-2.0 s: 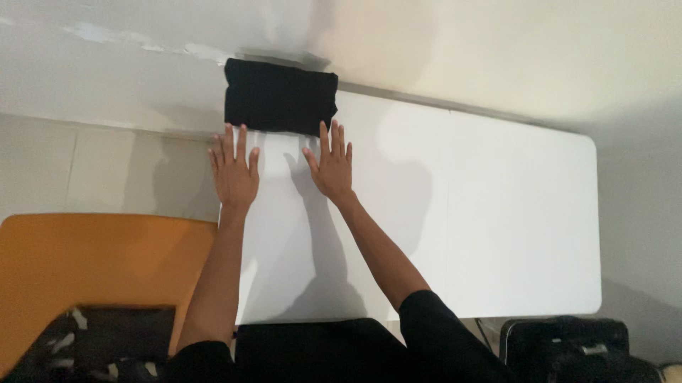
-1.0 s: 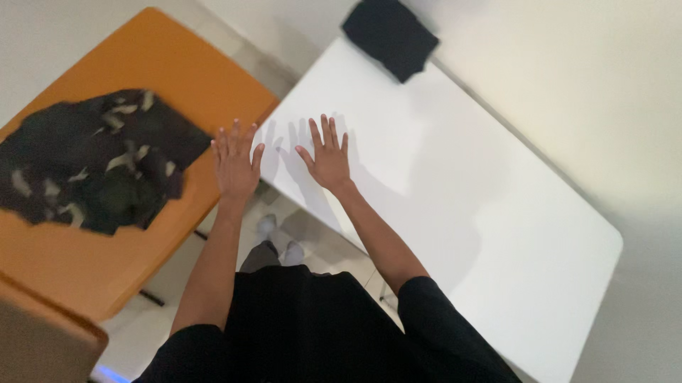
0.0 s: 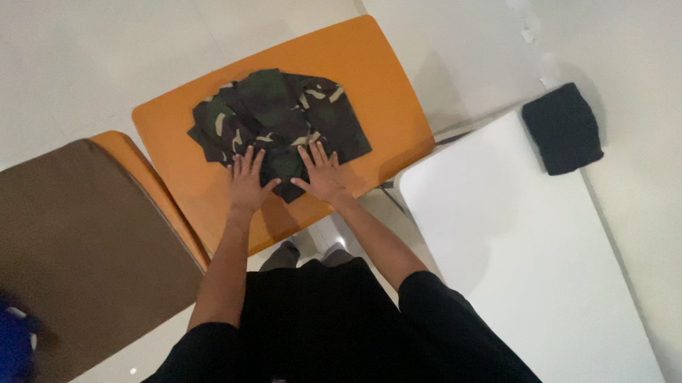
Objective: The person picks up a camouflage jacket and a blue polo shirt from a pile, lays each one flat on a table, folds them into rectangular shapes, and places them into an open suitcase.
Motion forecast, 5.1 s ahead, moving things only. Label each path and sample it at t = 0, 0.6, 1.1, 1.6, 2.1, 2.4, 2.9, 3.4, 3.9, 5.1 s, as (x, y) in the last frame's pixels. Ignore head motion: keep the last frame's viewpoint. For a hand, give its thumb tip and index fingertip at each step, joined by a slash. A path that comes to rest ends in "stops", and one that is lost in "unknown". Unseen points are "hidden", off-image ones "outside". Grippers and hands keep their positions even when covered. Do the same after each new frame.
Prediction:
camouflage jacket: (277, 126) (291, 156) (274, 180) (266, 215) (300, 253) (299, 228) (334, 263) (405, 237) (428, 198) (413, 133)
left hand: (280, 181)/(261, 150) (291, 206)/(280, 180) (289, 210)/(273, 199) (264, 238)/(268, 220) (286, 273)/(271, 251) (232, 253)/(236, 240) (269, 250)/(269, 244) (327, 197)/(320, 212) (368, 138)/(356, 160) (406, 99)/(401, 85)
right hand: (292, 180)/(301, 146) (313, 205)/(311, 177) (321, 198)/(315, 186) (329, 211)/(320, 208) (364, 220)/(358, 223) (349, 186)/(342, 195) (425, 226)/(416, 221) (515, 209)/(507, 208) (536, 173)/(532, 172) (449, 104)/(458, 91)

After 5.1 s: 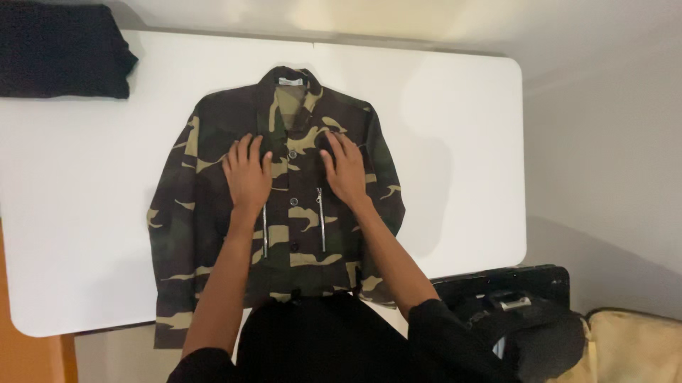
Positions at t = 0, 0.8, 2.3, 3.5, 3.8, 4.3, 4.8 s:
left hand: (269, 154)/(258, 137) (263, 76)/(258, 85) (262, 95)/(254, 83) (268, 135)/(251, 111) (270, 162)/(247, 138) (271, 162)/(248, 137) (267, 202)/(249, 178)
right hand: (321, 151)/(328, 131) (318, 76)/(316, 92) (317, 98)/(321, 82) (304, 137)/(319, 109) (306, 165)/(320, 138) (307, 162)/(321, 135) (308, 199)/(321, 171)

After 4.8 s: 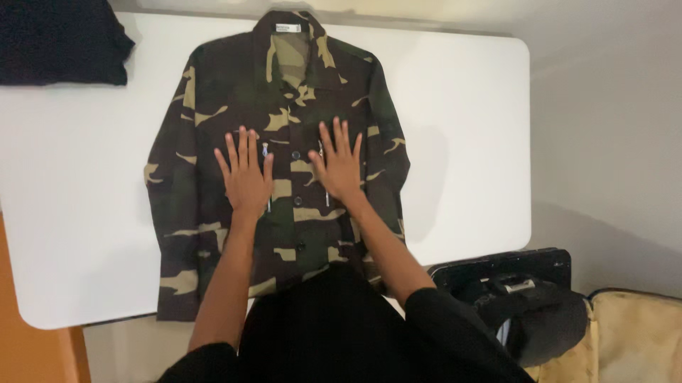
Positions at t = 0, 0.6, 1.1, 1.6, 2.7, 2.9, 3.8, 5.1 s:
camouflage jacket: (288, 165) (286, 168) (286, 168) (286, 168) (273, 176) (275, 172) (297, 181) (282, 170)
left hand: (269, 156)/(250, 132) (286, 247)/(263, 225) (289, 273)/(270, 251) (285, 272)/(264, 249) (390, 206)/(372, 191) (391, 202)/(376, 186) (414, 170)/(401, 149) (411, 132)/(396, 111)
right hand: (311, 153)/(323, 124) (324, 244)/(337, 216) (331, 259)/(343, 233) (333, 255)/(345, 229) (410, 214)/(417, 200) (417, 211)/(419, 208) (528, 157)/(531, 151) (486, 164)/(510, 154)

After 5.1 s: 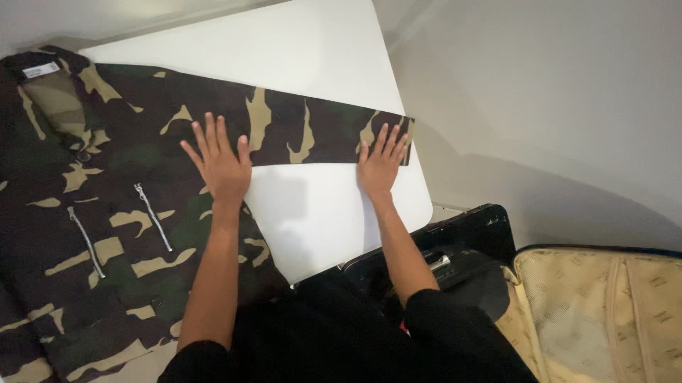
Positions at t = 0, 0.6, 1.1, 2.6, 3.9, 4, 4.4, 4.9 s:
camouflage jacket: (117, 218) (117, 218) (117, 218) (89, 261) (44, 250) (47, 246) (46, 239) (67, 234)
left hand: (242, 139)/(218, 120) (209, 190)/(187, 172) (187, 231)/(169, 209) (10, 362)/outside outside outside outside outside
right hand: (364, 144)/(388, 125) (270, 170)/(279, 143) (240, 174)/(254, 148) (75, 326)/(67, 296) outside outside outside outside

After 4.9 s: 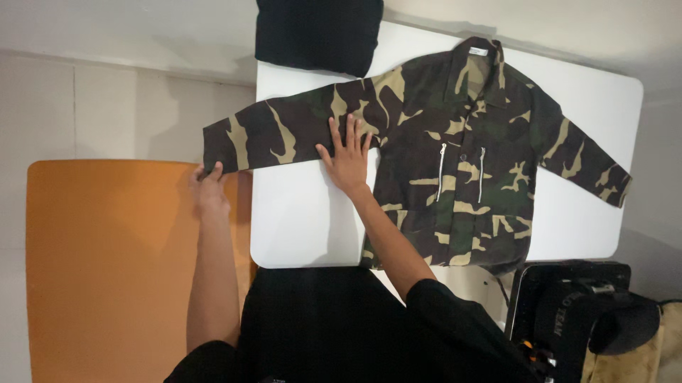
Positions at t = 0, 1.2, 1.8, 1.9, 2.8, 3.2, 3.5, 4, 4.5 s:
left hand: (218, 166)/(203, 164) (380, 211)/(376, 191) (382, 253)/(375, 232) (382, 260)/(376, 241) (475, 272)/(468, 252) (496, 255)/(492, 235) (502, 238)/(493, 219) (530, 228)/(515, 213) (518, 208)/(509, 205)
right hand: (317, 147)/(333, 119) (411, 234)/(424, 212) (414, 270)/(428, 249) (417, 277)/(432, 257) (499, 266)/(515, 248) (506, 245)/(520, 227) (512, 224)/(527, 207) (525, 192)/(530, 178) (526, 171)/(526, 156)

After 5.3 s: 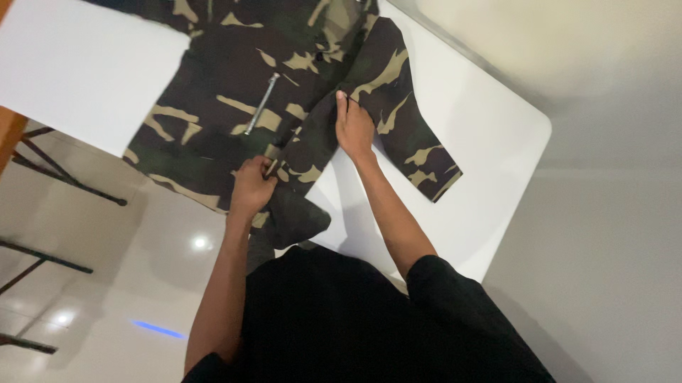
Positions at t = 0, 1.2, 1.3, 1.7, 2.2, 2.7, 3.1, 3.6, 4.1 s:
camouflage jacket: (277, 106) (236, 99) (241, 96) (249, 81) (244, 95) (252, 109) (236, 117) (232, 114) (228, 119)
left hand: (274, 179)/(269, 166) (158, 209)/(154, 218) (158, 208)/(155, 219) (143, 189)/(147, 192) (160, 189)/(149, 185) (181, 206)/(180, 195) (224, 213)/(219, 223) (234, 220)/(234, 223) (224, 233)/(225, 234)
right hand: (340, 94)/(341, 107) (237, 38)/(252, 53) (239, 38)/(254, 54) (233, 45)/(253, 47) (250, 131)/(275, 113) (260, 164)/(288, 151) (251, 193)/(269, 188) (258, 190)/(263, 191) (249, 199)/(257, 202)

